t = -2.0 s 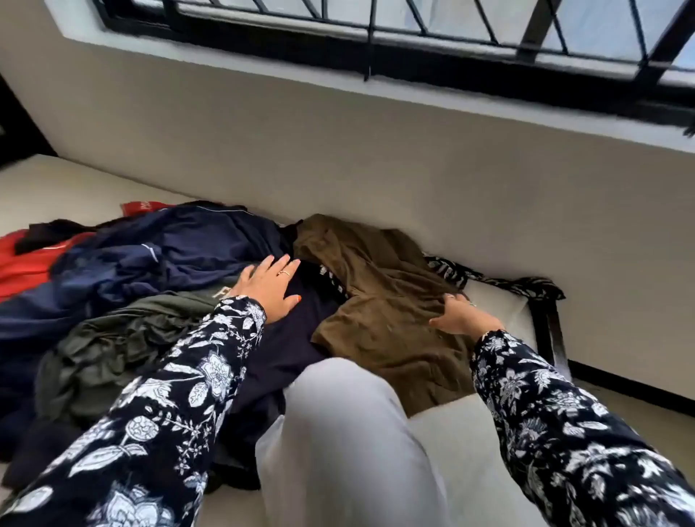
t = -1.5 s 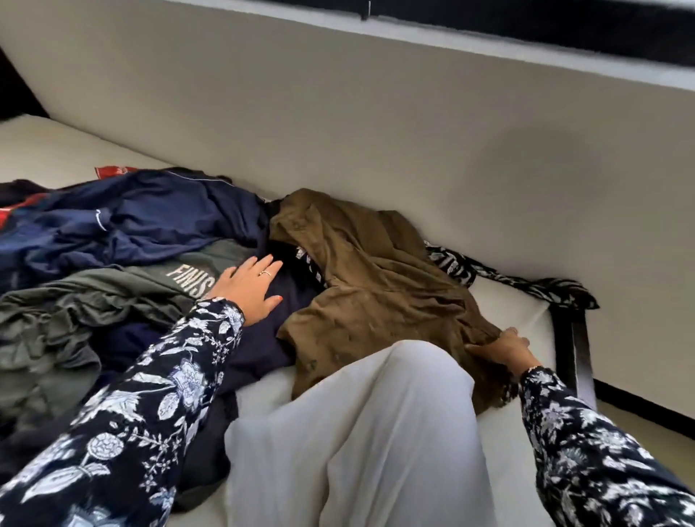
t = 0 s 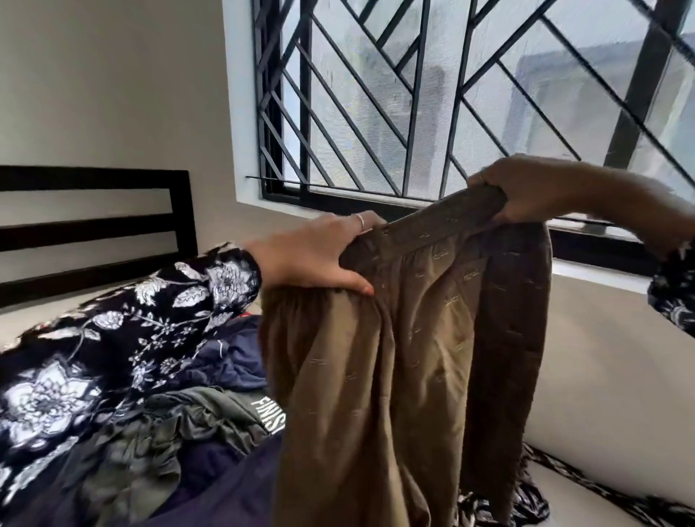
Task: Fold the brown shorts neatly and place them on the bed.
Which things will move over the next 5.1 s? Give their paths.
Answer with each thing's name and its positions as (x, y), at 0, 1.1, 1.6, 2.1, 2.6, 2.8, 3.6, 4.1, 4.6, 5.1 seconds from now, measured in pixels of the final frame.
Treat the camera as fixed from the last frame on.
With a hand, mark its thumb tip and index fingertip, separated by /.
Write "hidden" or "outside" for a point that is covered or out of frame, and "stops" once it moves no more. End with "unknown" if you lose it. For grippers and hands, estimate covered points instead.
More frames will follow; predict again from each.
brown shorts: (407, 353) (355, 355) (386, 361) (405, 392) (403, 405) outside outside outside (355, 502) (535, 483)
left hand: (378, 289)/(394, 229) (355, 214)/(363, 217) (383, 242)/(349, 250) (373, 253)/(365, 205) (346, 376)/(351, 335) outside/(332, 514) (321, 502)/(305, 473) outside (312, 485)/(299, 453) (474, 408)/(466, 382)
right hand: (467, 237)/(481, 216) (324, 293)/(377, 245) (409, 246)/(414, 217) (448, 244)/(445, 231) (468, 409)/(449, 363) outside (398, 501)/(411, 469) outside (406, 522)/(386, 496) (581, 442)/(551, 418)

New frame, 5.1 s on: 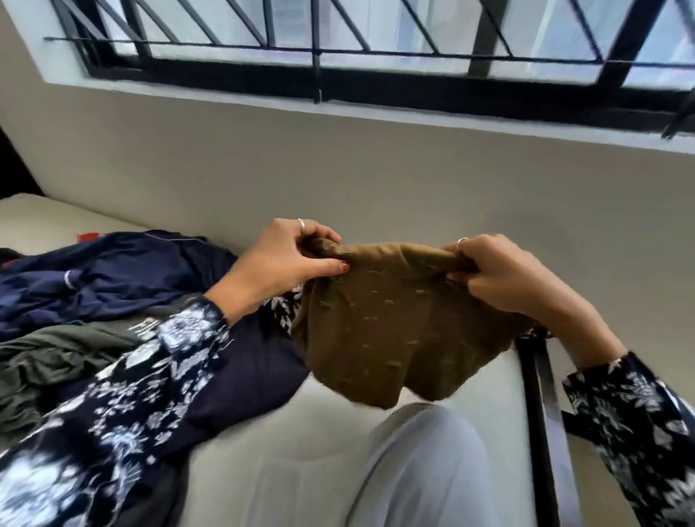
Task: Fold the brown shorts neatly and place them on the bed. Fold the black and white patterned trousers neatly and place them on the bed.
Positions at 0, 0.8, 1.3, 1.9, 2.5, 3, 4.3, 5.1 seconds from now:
brown shorts: (402, 321) (498, 368) (480, 360) stops
black and white leaf-patterned trousers: (287, 308) (287, 308) (287, 308) (318, 259) (263, 209) (44, 164) (230, 214) (264, 202)
left hand: (350, 268)/(343, 243) (360, 340)/(365, 344) (284, 340)/(286, 336) (263, 340)/(267, 338) (188, 334)/(191, 328) (32, 282)/outside (232, 96)/(281, 68) (163, 114)/(195, 83)
right hand: (453, 277)/(429, 261) (497, 395)/(510, 398) (378, 356)/(373, 304) (367, 281)/(364, 282) (241, 86)/(238, 81) outside (260, 256)/(299, 194) (300, 13)/(300, 23)

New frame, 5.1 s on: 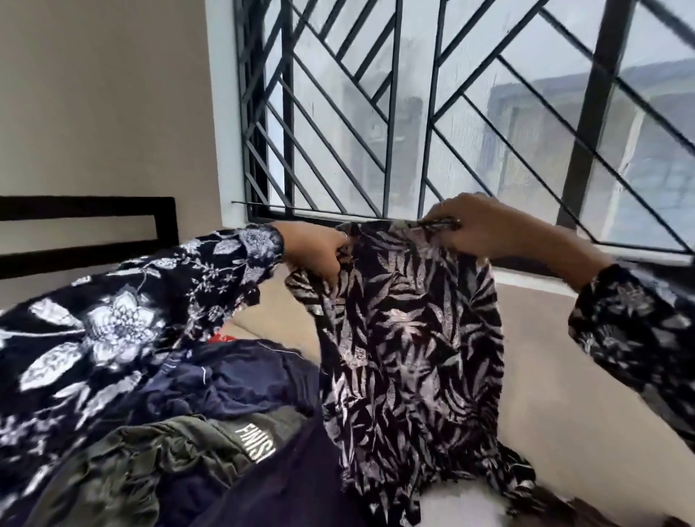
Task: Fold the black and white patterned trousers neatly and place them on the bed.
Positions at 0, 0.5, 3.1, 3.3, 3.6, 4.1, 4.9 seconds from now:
black and white leaf-patterned trousers: (410, 364) (364, 376) (373, 240) (393, 156) (404, 121) outside outside
left hand: (334, 284)/(352, 262) (350, 225)/(357, 224) (335, 60)/(322, 74) outside outside outside outside
right hand: (433, 235)/(430, 237) (323, 260)/(341, 224) (404, 51)/(408, 87) unknown

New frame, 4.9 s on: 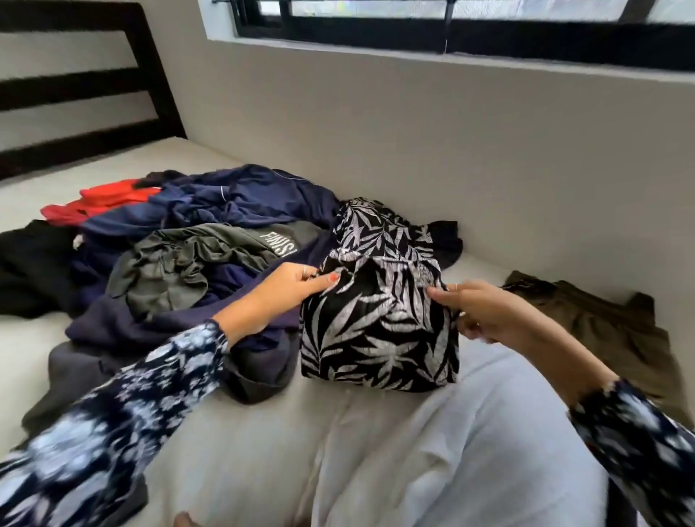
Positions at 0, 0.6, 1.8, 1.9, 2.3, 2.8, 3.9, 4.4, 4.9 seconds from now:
black and white leaf-patterned trousers: (380, 304) (378, 288) (380, 281) (381, 272) (387, 254) (387, 245) (365, 269) (373, 286) (370, 286)
left hand: (341, 275)/(334, 294) (348, 352)/(321, 331) (297, 363)/(324, 347) (307, 330)/(318, 326) (350, 227)/(340, 247) (354, 303)/(337, 292) (378, 321)/(379, 339) (330, 302)/(346, 315) (334, 298)/(325, 324)
right hand: (423, 291)/(440, 303) (397, 359)/(407, 303) (428, 346)/(413, 356) (424, 324)/(403, 331) (419, 243)/(416, 237) (353, 339)/(363, 284) (368, 346)/(336, 344) (395, 272)/(397, 245) (400, 301)/(422, 281)

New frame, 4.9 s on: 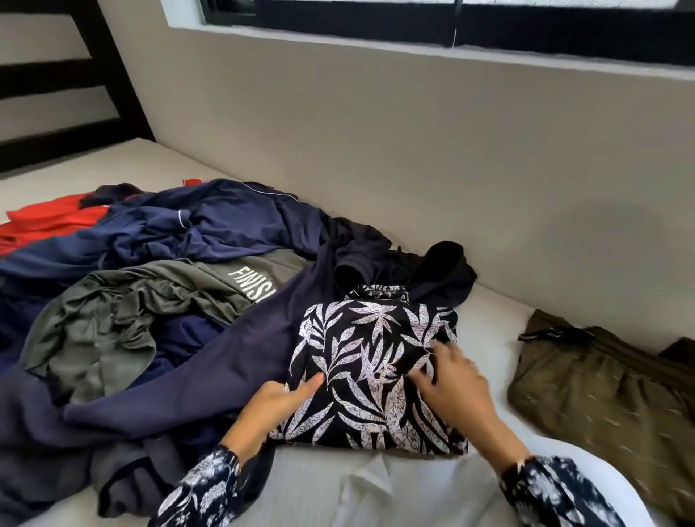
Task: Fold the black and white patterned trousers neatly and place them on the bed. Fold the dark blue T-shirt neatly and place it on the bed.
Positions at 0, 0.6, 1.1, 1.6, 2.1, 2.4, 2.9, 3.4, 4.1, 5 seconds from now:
black and white leaf-patterned trousers: (371, 375) (372, 370) (370, 367) (470, 357) (602, 401) (598, 407) (601, 384) stops
dark navy sweatpants: (239, 353) (239, 353) (239, 353) (239, 353) (239, 353) (239, 353) (239, 353) (239, 353) (239, 353) (345, 291)
left hand: (321, 368)/(310, 399) (342, 372)/(330, 391) (349, 359)/(345, 367) (455, 299)/(457, 306) (557, 389)/(543, 371) (540, 380)/(534, 366) (474, 344)/(457, 322) (301, 318)/(286, 300) (354, 292)/(352, 249) (320, 166)/(318, 174)
right hand: (407, 367)/(432, 335) (416, 360)/(426, 373) (416, 356)/(407, 357) (570, 352)/(536, 346) (693, 433)/outside (667, 451)/outside (523, 357)/(536, 334) (378, 317)/(386, 294) (353, 309)/(356, 292) (428, 280)/(431, 278)

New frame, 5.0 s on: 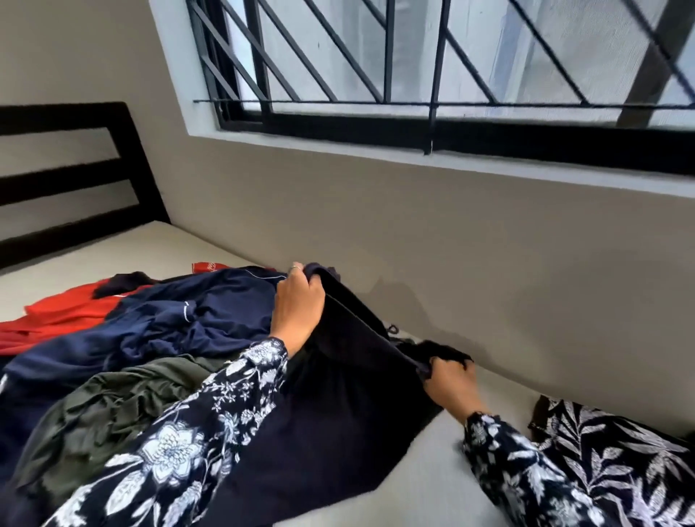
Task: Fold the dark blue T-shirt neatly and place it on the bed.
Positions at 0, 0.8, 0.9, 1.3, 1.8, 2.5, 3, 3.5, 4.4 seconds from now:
dark navy sweatpants: (331, 407) (180, 81) outside outside hidden (311, 238) (297, 273) (233, 227) hidden
left hand: (309, 272)/(308, 276) outside outside unknown
right hand: (423, 367)/(426, 364) outside outside unknown

